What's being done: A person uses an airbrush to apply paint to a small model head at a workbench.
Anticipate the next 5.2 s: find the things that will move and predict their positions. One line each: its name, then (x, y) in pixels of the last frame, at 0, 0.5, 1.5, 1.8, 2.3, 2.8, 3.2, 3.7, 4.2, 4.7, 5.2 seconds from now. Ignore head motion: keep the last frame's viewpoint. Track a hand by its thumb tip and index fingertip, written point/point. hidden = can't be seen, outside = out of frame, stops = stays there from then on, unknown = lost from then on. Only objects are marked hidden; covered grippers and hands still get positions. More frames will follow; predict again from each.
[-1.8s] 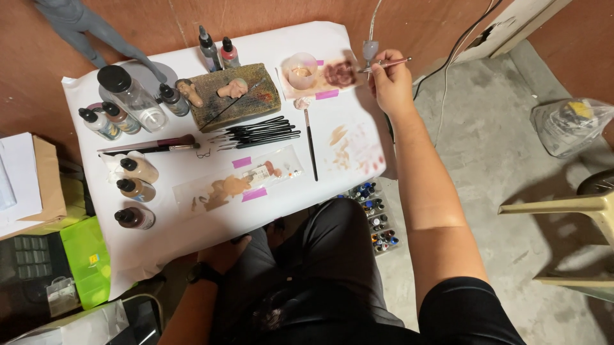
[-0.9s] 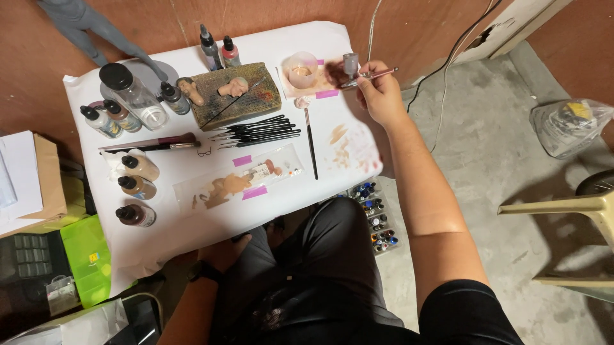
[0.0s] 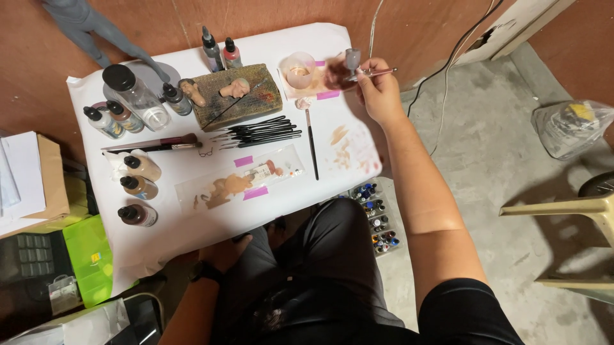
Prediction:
airbrush with red handle: (364, 75) (378, 77) (381, 76) (383, 79) (378, 82) (368, 84) (389, 63) (371, 48) (357, 54) (356, 54) (365, 49)
right hand: (359, 73)/(364, 75) (375, 74)/(378, 74) (378, 73)/(378, 73) (381, 77)/(383, 78) (376, 81)/(377, 82) (364, 83)/(369, 83) (387, 62)/(388, 56) (369, 49)/(370, 46) (354, 54)/(355, 53) (352, 54)/(355, 54) (362, 48)/(363, 47)

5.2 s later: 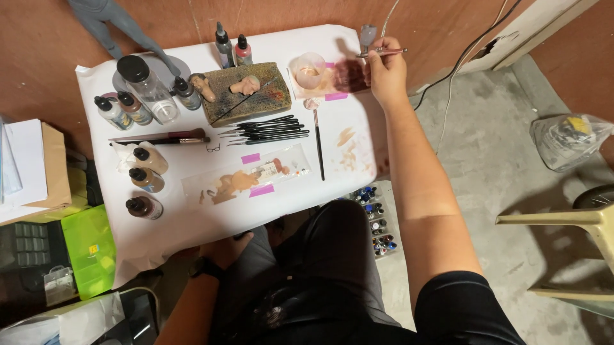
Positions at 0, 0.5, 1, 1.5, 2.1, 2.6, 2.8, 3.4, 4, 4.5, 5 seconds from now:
airbrush with red handle: (376, 53) (386, 55) (394, 95) (394, 94) (396, 101) (398, 106) (398, 110) (404, 125) (415, 143) (409, 122) (383, 104)
left hand: (252, 233)/(234, 217) (251, 232)/(233, 215) (259, 220)/(237, 218) (259, 222)/(233, 216) (260, 228)/(234, 220) (259, 227)/(232, 219) (261, 227)/(234, 219) (261, 226)/(235, 217) (259, 233)/(234, 215) stops
right hand: (374, 52)/(375, 50) (385, 54)/(388, 47) (392, 95)/(393, 89) (390, 94)/(391, 88) (393, 101)/(394, 95) (395, 106)/(395, 101) (396, 111)/(396, 105) (402, 127)/(401, 120) (417, 147)/(420, 137) (407, 123)/(408, 114) (377, 105)/(376, 100)

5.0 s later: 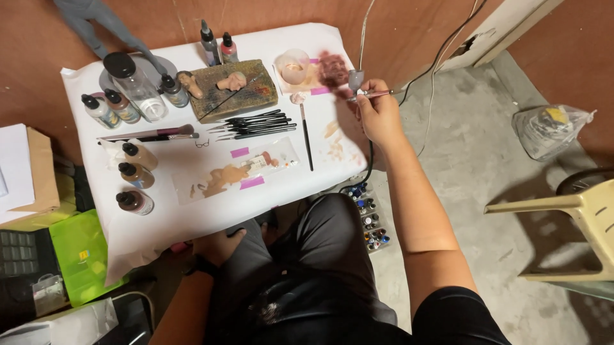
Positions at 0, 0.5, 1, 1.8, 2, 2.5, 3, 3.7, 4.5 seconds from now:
airbrush with red handle: (366, 96) (369, 110) (380, 133) (370, 185) (367, 169) (376, 138) (384, 113) (368, 140) (332, 209)
crumpled white tissue: (113, 151) (113, 151) (113, 151) (113, 151) (113, 151) (113, 151) (113, 151) (109, 150) (328, 188)
left hand: (253, 225)/(223, 211) (250, 228)/(221, 210) (254, 223)/(223, 209) (259, 224)/(227, 206) (237, 249)/(243, 215) (206, 263)/(204, 249) outside (113, 161)/(105, 134) (317, 196)/(318, 197)
right hand: (360, 97)/(359, 92) (367, 112)/(367, 107) (373, 137)/(375, 129) (364, 188)/(352, 183) (368, 175)/(365, 165) unknown

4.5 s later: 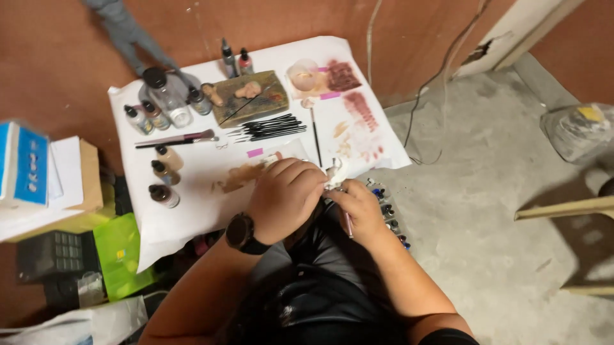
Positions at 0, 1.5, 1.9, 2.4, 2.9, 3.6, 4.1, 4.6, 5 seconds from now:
airbrush with red handle: (341, 198) (339, 200) (344, 201) (344, 199) (354, 194) (344, 193) (350, 196) (360, 208) (370, 225)
crumpled white tissue: (333, 173) (326, 188) (330, 187) (329, 193) (342, 189) (321, 189) (331, 192) (323, 205) (324, 202)
left hand: (323, 181)/(323, 181) (329, 189)/(325, 188) (326, 198)/(334, 195) (327, 209)/(331, 197) (335, 202)/(355, 189) (314, 189)/(328, 184) (327, 204)/(320, 201) (315, 204)/(315, 233) (315, 201)/(311, 226)
right hand: (338, 198)/(326, 191) (334, 211)/(329, 211) (337, 212)/(332, 212) (339, 215)/(338, 215) (349, 203)/(347, 207) (341, 206)/(339, 206) (344, 206)/(347, 208) (359, 212)/(355, 220) (361, 226)/(358, 233)

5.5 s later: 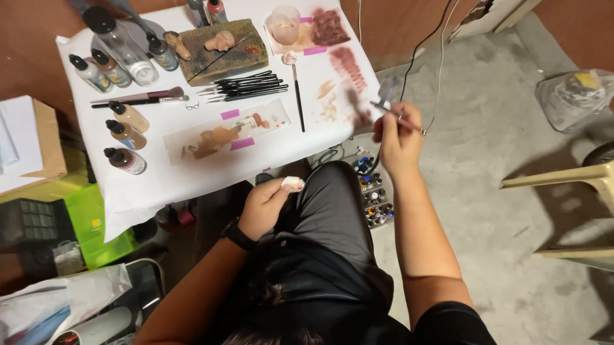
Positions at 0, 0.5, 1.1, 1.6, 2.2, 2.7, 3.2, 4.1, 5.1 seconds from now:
airbrush with red handle: (390, 113) (377, 78) (377, 83) (382, 87) (394, 93) (399, 93) (400, 95) (395, 88) (400, 92)
crumpled white tissue: (293, 184) (287, 193) (271, 190) stops
left hand: (293, 184)/(299, 180) (282, 194)/(289, 191) (267, 192)/(266, 205) (267, 192)/(269, 202) (266, 192)/(271, 199) (266, 191)/(270, 198) (266, 191)/(271, 198) (266, 191)/(271, 199) (266, 191)/(266, 203)
right hand: (389, 116)/(392, 110) (375, 80)/(376, 74) (376, 86)/(373, 76) (380, 89)/(378, 79) (394, 91)/(392, 85) (398, 92)/(398, 86) (400, 93)/(400, 87) (394, 89)/(395, 83) (398, 94)/(398, 88)

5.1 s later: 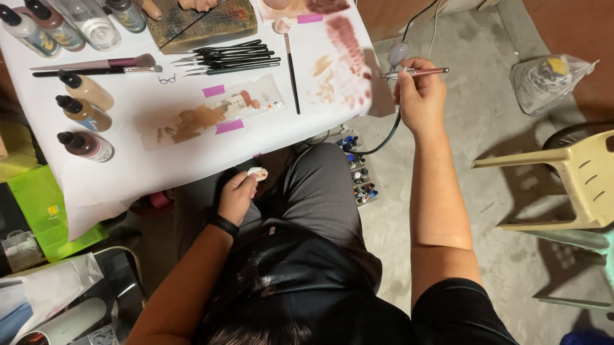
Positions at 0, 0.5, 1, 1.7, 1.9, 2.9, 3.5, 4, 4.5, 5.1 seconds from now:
airbrush with red handle: (406, 73) (401, 79) (393, 79) (401, 82) (398, 84) (393, 69) (412, 118) (409, 125) (398, 132) (402, 130)
crumpled white tissue: (257, 173) (257, 174) (257, 173) (258, 174) (259, 174) (257, 173) (352, 109) (370, 111) (364, 121) (353, 126)
left hand: (253, 175)/(254, 188) (253, 175)/(257, 186) (253, 174)/(260, 181) (254, 175)/(257, 186) (254, 175)/(256, 187) (253, 175)/(257, 185) (345, 112)/(346, 115) (365, 113)/(365, 110) (365, 126)/(368, 115) (357, 126)/(360, 123)
right hand: (404, 74)/(403, 68) (399, 80)/(401, 72) (392, 81)/(391, 73) (399, 82)/(401, 76) (397, 84)/(398, 77) (392, 69)/(392, 66) (419, 124)/(423, 107) (413, 130)/(417, 115) (400, 138)/(402, 123) (413, 136)/(411, 120)

